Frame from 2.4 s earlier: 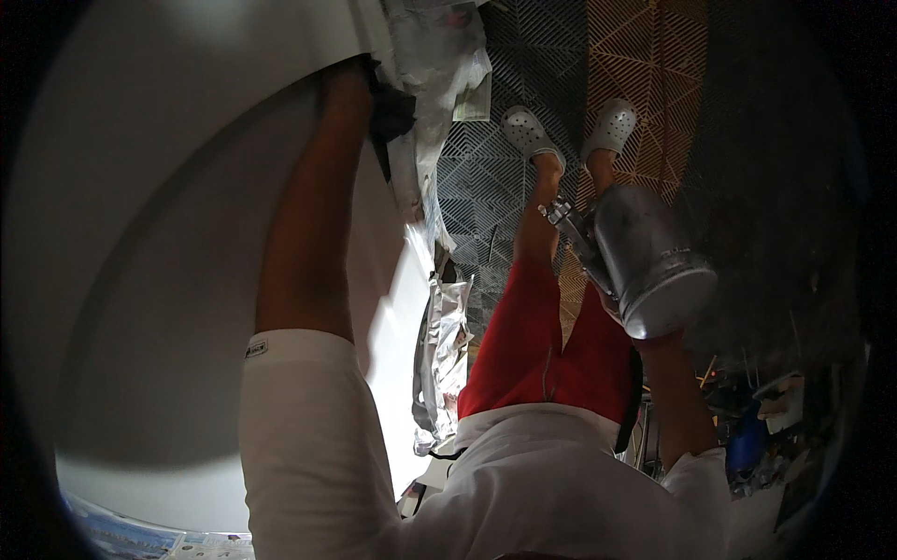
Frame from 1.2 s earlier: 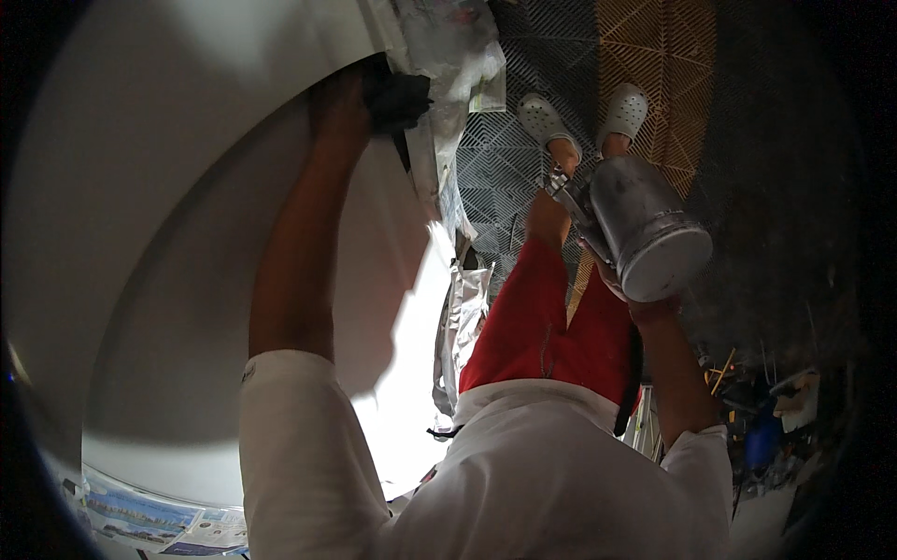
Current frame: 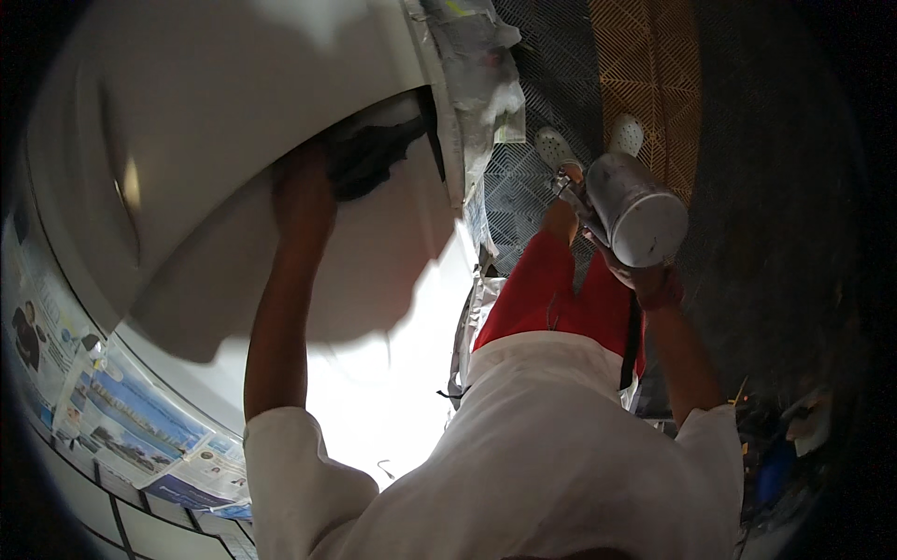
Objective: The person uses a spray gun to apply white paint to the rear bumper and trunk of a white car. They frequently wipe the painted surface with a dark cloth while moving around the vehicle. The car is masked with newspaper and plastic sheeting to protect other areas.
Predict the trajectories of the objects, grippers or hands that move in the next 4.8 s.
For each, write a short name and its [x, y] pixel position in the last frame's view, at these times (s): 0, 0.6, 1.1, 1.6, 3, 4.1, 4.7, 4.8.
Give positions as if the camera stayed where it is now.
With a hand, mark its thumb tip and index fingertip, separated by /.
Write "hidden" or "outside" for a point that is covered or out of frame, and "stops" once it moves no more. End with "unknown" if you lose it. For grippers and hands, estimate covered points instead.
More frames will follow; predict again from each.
silver paint spray gun: [614, 210] [625, 202] [619, 206] [620, 204] [609, 200] [462, 323] [588, 220] [638, 211]
dark cloth: [364, 160] [412, 126] [434, 118] [428, 122] [397, 139] [249, 256] [325, 185] [353, 171]
left hand: [320, 169]/[321, 146] [372, 130]/[374, 119] [408, 112]/[407, 106] [395, 119]/[396, 111] [358, 137]/[358, 125] [216, 292]/[186, 260] [298, 208]/[281, 175] [321, 184]/[307, 153]
right hand: [620, 260]/[644, 223] [601, 231]/[619, 190] [598, 225]/[618, 188] [596, 221]/[616, 186] [624, 251]/[636, 213] [506, 413]/[483, 364] [559, 369]/[562, 287] [593, 349]/[605, 275]

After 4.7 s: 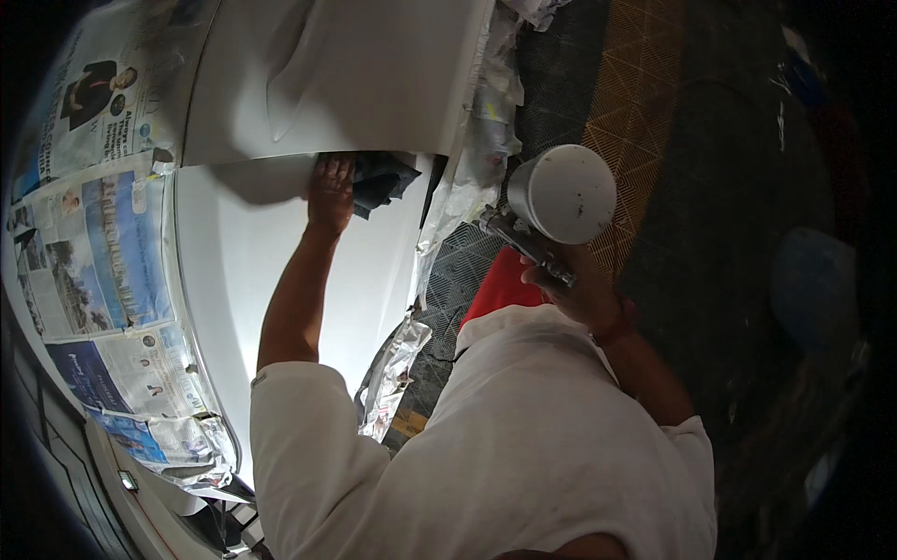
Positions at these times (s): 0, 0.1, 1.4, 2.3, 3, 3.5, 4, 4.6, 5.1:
silver paint spray gun: [544, 218] [562, 225] [593, 216] [470, 180] [498, 182] [436, 358] [432, 485] [379, 494] [385, 502]
dark cloth: [376, 179] [392, 182] [325, 162] [382, 153] [452, 341] [533, 426] [518, 496] [450, 507] [410, 509]
left hand: [348, 183]/[352, 156] [367, 179]/[370, 154] [288, 186]/[286, 186] [363, 154]/[361, 148] [432, 364]/[435, 343] [520, 448]/[518, 435] [510, 510]/[510, 496] [485, 514]/[493, 509] [419, 506]/[417, 495]
right hand: [520, 278]/[525, 248] [534, 277]/[542, 254] [573, 264]/[565, 249] [459, 239]/[454, 221] [498, 242]/[491, 234] [464, 383]/[455, 370] [453, 495]/[449, 485] [396, 507]/[398, 494] [397, 515]/[399, 501]

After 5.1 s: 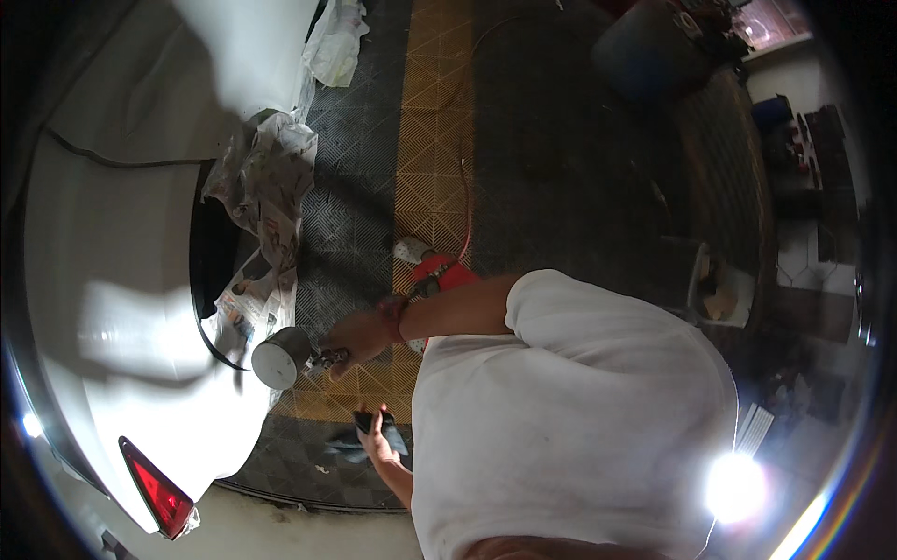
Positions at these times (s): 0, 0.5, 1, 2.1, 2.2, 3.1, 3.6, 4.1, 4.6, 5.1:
silver paint spray gun: [299, 358] [297, 410] [280, 492] [304, 503] [302, 507] [288, 518] [289, 525] [310, 533] [278, 509] [272, 495]
dark cloth: [367, 437] [386, 421] [356, 441] [338, 481] [333, 484] [310, 501] [301, 497] [305, 505] [306, 502] [317, 498]
red air hose: [467, 210] [488, 254] [428, 274] [479, 509] [458, 514] [354, 478] [368, 524] [314, 432] hidden hidden
left hand: [380, 411]/[366, 404] [345, 404]/[341, 394] [301, 463]/[301, 447] [302, 505]/[310, 494] [301, 505]/[308, 495] [288, 513]/[292, 503] [284, 512]/[288, 502] [296, 521]/[298, 510] [282, 505]/[288, 502] [320, 502]/[313, 488]
right hand: [336, 382]/[329, 356] [333, 438]/[324, 406] [429, 255]/[456, 241] outside outside [469, 519]/[462, 492] [300, 553]/[302, 547] [355, 432]/[359, 429] [293, 512]/[287, 495] [287, 511]/[270, 492]

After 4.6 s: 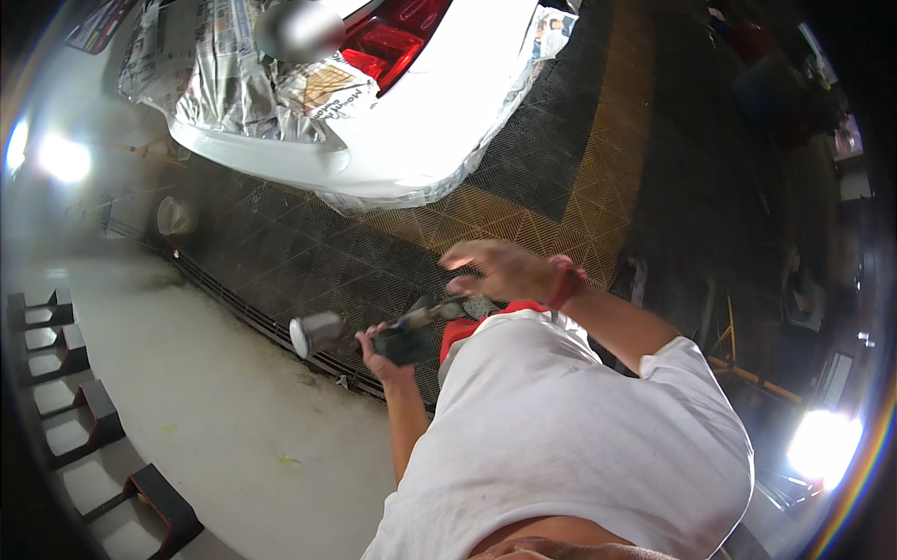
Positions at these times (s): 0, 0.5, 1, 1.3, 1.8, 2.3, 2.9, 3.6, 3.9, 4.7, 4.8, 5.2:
silver paint spray gun: [343, 337] [453, 224] [436, 228] [460, 133] [450, 84] [386, 121] [329, 153] [485, 147] [484, 169] [552, 108] [549, 123] [500, 171]
dark cloth: [405, 343] [492, 300] [398, 344] [400, 368] [393, 303] [368, 277] [345, 256] [368, 274] [383, 311] [378, 315] [381, 306] [404, 275]
red air hose: hidden hidden hidden [553, 297] [535, 247] [456, 269] hidden hidden hidden [554, 194] [547, 201] [523, 225]
left hand: [357, 334]/[373, 330] [504, 302]/[495, 279] [369, 347]/[378, 336] [379, 377]/[385, 360] [365, 324]/[378, 305] [347, 279]/[354, 262] [330, 249]/[342, 242] [361, 258]/[367, 252] [396, 305]/[388, 295] [392, 323]/[383, 308] [394, 315]/[386, 299] [413, 273]/[407, 266]
right hand: [455, 290]/[451, 264] [455, 273]/[435, 231] [438, 251]/[426, 236] [460, 155]/[450, 146] [444, 113]/[440, 116] [374, 157]/[380, 128] [319, 188]/[330, 155] [471, 171]/[472, 153] [486, 190]/[479, 180] [554, 84]/[554, 80] [540, 107]/[537, 102] [490, 180]/[489, 169]

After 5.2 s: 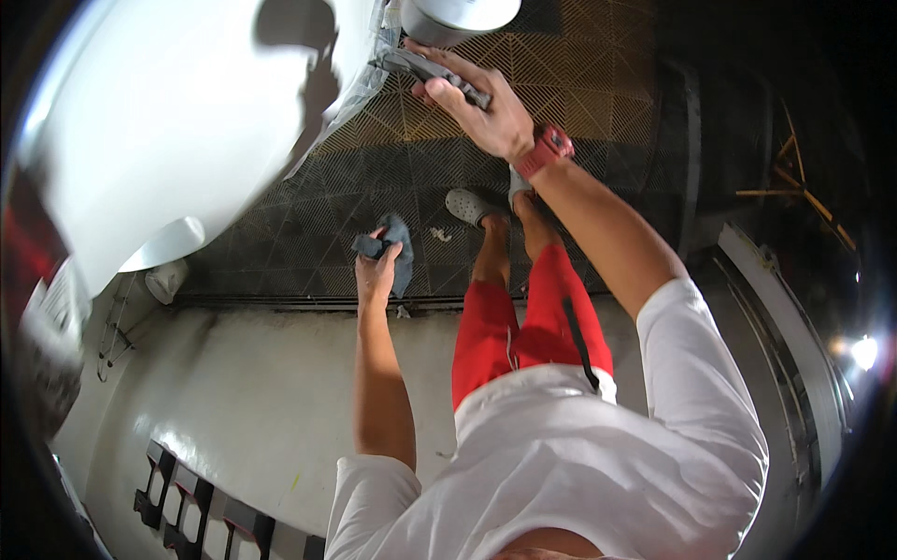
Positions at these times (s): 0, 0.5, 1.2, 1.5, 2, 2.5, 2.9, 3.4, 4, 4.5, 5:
silver paint spray gun: [442, 49] [467, 1] [473, 62] [492, 45] [431, 100] [424, 133] [440, 115] [454, 145] [401, 166] [429, 172] [440, 175]
dark cloth: [388, 248] [432, 116] [449, 111] [465, 106] [439, 159] [419, 179] [437, 166] [450, 192] [407, 187] [286, 204] [281, 183]
red air hose: [534, 120] [504, 136] [486, 171] [494, 162] [476, 184] [455, 212] hidden hidden hidden hidden hidden
left hand: [398, 242]/[386, 227] [437, 113]/[425, 101] [419, 125]/[448, 91] [396, 202]/[370, 149] [490, 292]/[497, 260] [483, 281]/[491, 260] [470, 279]/[470, 269] [335, 119]/[336, 111] [373, 193]/[377, 167] [272, 219]/[257, 197] [292, 155]/[248, 181]
right hand: [430, 85]/[418, 49] [462, 3]/outside [443, 100]/[447, 61] [466, 71]/[467, 42] [419, 135]/[407, 106] [400, 156]/[388, 134] [424, 146]/[413, 118] [443, 174]/[430, 145] [408, 193]/[387, 166] [438, 205]/[415, 148] [452, 218]/[430, 145]

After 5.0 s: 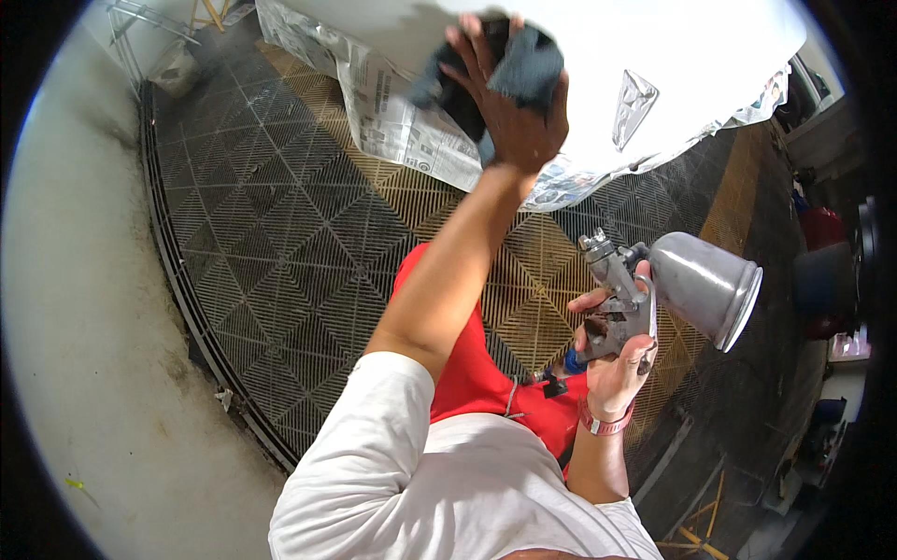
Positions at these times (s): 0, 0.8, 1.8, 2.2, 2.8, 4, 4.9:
silver paint spray gun: [652, 291] [625, 281] [632, 285] [642, 293] [641, 293] [668, 265] [676, 183]
dark cloth: [498, 73] [483, 102] [530, 139] [463, 130] [542, 136] [597, 174] [380, 272]
left hand: [574, 78]/[506, 21] [495, 85]/[446, 79] [553, 145]/[513, 126] [499, 141]/[477, 117] [515, 169]/[564, 135] [614, 166]/[609, 156] [356, 241]/[387, 235]
right hand: [651, 348]/[632, 264] [623, 338]/[601, 257] [628, 333]/[614, 260] [634, 334]/[618, 269] [634, 329]/[618, 273] [663, 280]/[650, 250] [684, 187]/[652, 175]

